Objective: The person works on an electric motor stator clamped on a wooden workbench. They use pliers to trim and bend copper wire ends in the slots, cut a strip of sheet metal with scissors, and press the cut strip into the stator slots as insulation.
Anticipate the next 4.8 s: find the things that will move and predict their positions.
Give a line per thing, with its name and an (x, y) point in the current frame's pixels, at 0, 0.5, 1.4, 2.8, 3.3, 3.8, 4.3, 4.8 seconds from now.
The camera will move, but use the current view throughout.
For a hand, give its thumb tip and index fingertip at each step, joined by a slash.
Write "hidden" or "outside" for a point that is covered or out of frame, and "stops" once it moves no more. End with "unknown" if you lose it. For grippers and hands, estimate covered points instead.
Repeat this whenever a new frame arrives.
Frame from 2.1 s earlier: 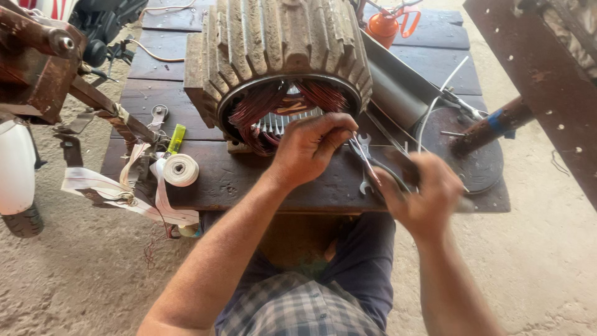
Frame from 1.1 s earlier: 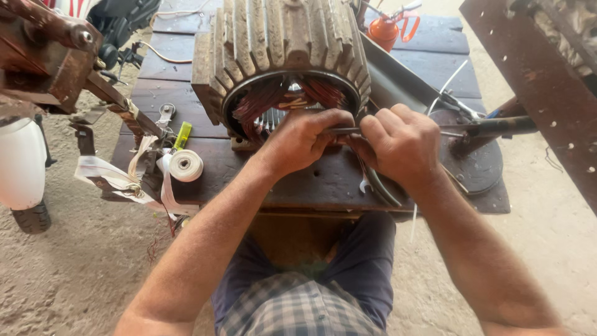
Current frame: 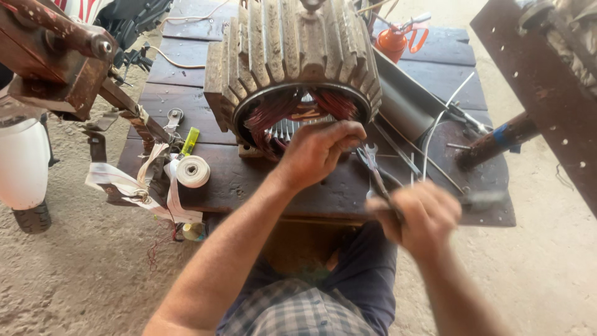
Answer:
flat metal file with red and black handle: (438, 202) (372, 168) (386, 184) (384, 195) (385, 169) (368, 186) (372, 161) (389, 203)
copper wire ends: (368, 161) (384, 166) (382, 164) (390, 143) (404, 130) (396, 131) (391, 138) (401, 143)
left hand: (360, 140)/(366, 132) (360, 137)/(362, 128) (360, 138)/(361, 131) (366, 137)/(367, 129) (375, 137)/(375, 123) (367, 139)/(368, 127) (362, 137)/(365, 127) (366, 142)/(366, 135)
right hand: (368, 203)/(393, 202) (361, 140)/(360, 148) (381, 166)/(376, 173) (389, 171)/(402, 150) (373, 145)/(392, 126) (365, 173)/(395, 145) (370, 138)/(371, 127) (401, 181)/(421, 151)

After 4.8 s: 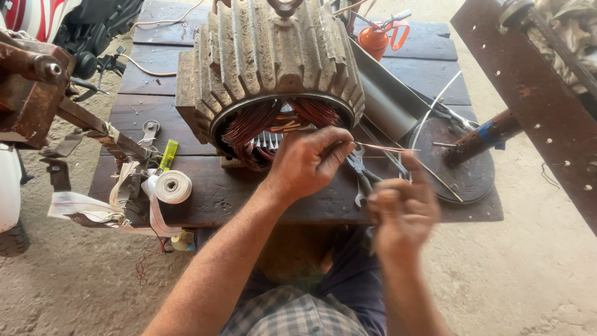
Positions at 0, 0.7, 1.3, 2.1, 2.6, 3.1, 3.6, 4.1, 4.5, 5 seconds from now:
flat metal file with red and black handle: (378, 210) (350, 196) (358, 207) (386, 190) (368, 179) (364, 175) (365, 174) (467, 196) (402, 154) (459, 177)
copper wire ends: (387, 147) (385, 150) (385, 147) (383, 148) (372, 168) (367, 180) (364, 171) (371, 147) (373, 145) (384, 139)
left hand: (351, 148)/(351, 140) (348, 145)/(349, 137) (349, 144)/(348, 137) (348, 145)/(348, 137) (340, 151)/(345, 141) (338, 149)/(343, 142) (336, 147)/(343, 138) (347, 139)/(348, 138) (338, 144)/(347, 133) (350, 142)/(350, 137)
right hand: (388, 188)/(407, 155) (364, 164)/(367, 146) (361, 173)/(369, 150) (382, 153)/(377, 149) (362, 161)/(377, 132) (344, 153)/(365, 126) (340, 148)/(365, 119) (436, 176)/(432, 151) (342, 160)/(350, 131) (432, 171)/(442, 138)

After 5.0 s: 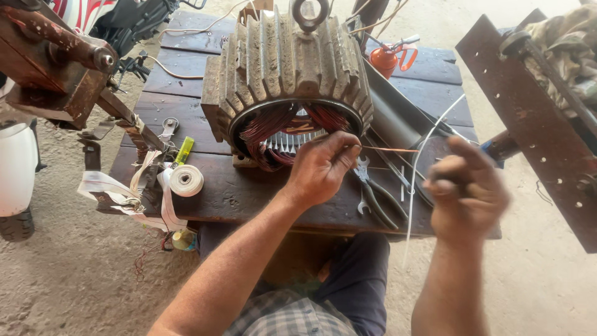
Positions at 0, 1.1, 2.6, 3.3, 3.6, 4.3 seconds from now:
flat metal file with red and black handle: (457, 187) (440, 186) (377, 183) (392, 221) (378, 176) (407, 206)
copper wire ends: (389, 149) (383, 155) (358, 167) (364, 172) (367, 176) (361, 174)
right hand: (433, 180)/(443, 150) (412, 170)/(418, 159) (359, 175)/(382, 151) (370, 198)/(397, 178) (351, 162)/(374, 136) (375, 190)/(380, 169)

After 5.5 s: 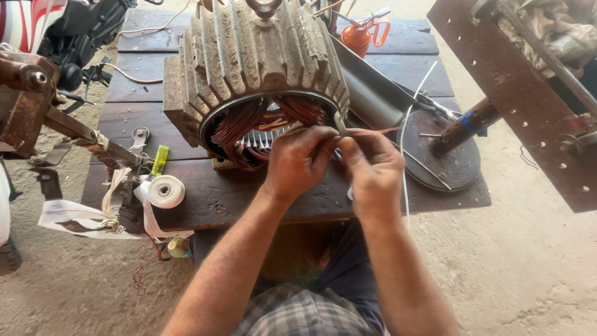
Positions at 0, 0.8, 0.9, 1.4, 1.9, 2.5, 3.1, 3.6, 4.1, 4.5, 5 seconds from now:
flat metal file with red and black handle: (359, 163) (409, 178) (411, 182) (448, 168) (365, 161) (377, 170) (426, 191) (399, 124) (416, 111) (396, 112) (389, 119)
copper wire ends: (375, 132) (370, 134) (372, 132) (369, 133) (360, 144) (349, 157) (343, 143) (340, 140) (337, 137) hidden hidden
left hand: (338, 139)/(335, 133) (341, 139)/(339, 136) (342, 140)/(338, 137) (340, 139)/(337, 134) (330, 142)/(336, 129) (327, 143)/(333, 137) (331, 140)/(335, 132) (319, 144)/(328, 132) (327, 138)/(334, 136) stops
right hand: (344, 141)/(344, 132) (426, 147)/(418, 138) (418, 156)/(415, 135) (461, 142)/(452, 133) (344, 144)/(361, 112) (342, 165)/(371, 125) (402, 173)/(401, 153) (320, 156)/(326, 133) (362, 128)/(356, 96) (342, 139)/(342, 123) (329, 147)/(331, 130)

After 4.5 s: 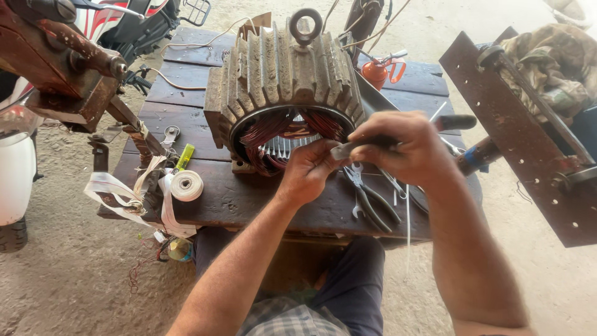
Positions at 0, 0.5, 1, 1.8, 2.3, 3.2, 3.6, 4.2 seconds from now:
flat metal file with red and black handle: (406, 136) (398, 143) (396, 152) (365, 188) (348, 197) (362, 191) (389, 206) (413, 211)
copper wire ends: hidden hidden hidden (361, 150) (353, 176) (340, 181) (341, 178) (322, 165)
left hand: (342, 156)/(347, 152) (343, 157)/(346, 151) (341, 159)/(346, 152) (342, 159)/(349, 145) (336, 160)/(344, 153) (327, 156)/(336, 151) (332, 159)/(339, 156) (339, 158)/(341, 152)
right hand: (355, 155)/(356, 141) (342, 161)/(345, 146) (340, 166)/(345, 146) (388, 168)/(375, 149) (340, 171)/(367, 143) (335, 157)/(357, 130) (344, 188)/(383, 160) (393, 188)/(401, 163)

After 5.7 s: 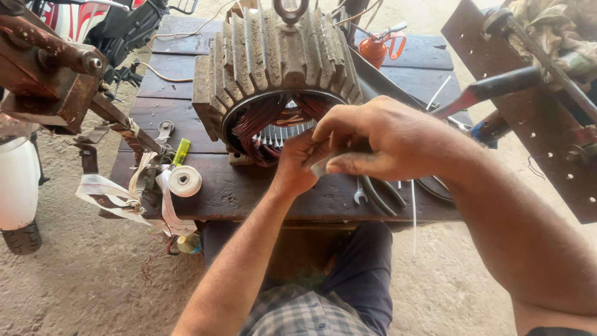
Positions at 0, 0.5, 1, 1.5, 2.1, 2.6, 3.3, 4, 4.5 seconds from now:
flat metal file with red and black handle: (424, 119) (430, 95) (458, 55) (426, 68) (398, 63) (460, 128) (421, 172) (447, 135) (401, 165)
copper wire ends: hidden hidden (354, 125) hidden hidden (340, 118) (352, 119) (365, 119) hidden
left hand: (331, 146)/(334, 142) (335, 144)/(341, 132) (339, 140)/(342, 135) (337, 138)/(341, 133) (335, 139)/(339, 132) (340, 137)/(343, 133) (342, 138)/(343, 138) (349, 137)/(347, 135) (347, 141)/(346, 135)
right hand: (327, 169)/(316, 141) (334, 149)/(339, 131) (354, 104)/(339, 74) (338, 136)/(331, 123) (332, 147)/(325, 133) (349, 136)/(347, 97) (336, 137)/(347, 128) (403, 126)/(406, 112) (351, 149)/(352, 132)

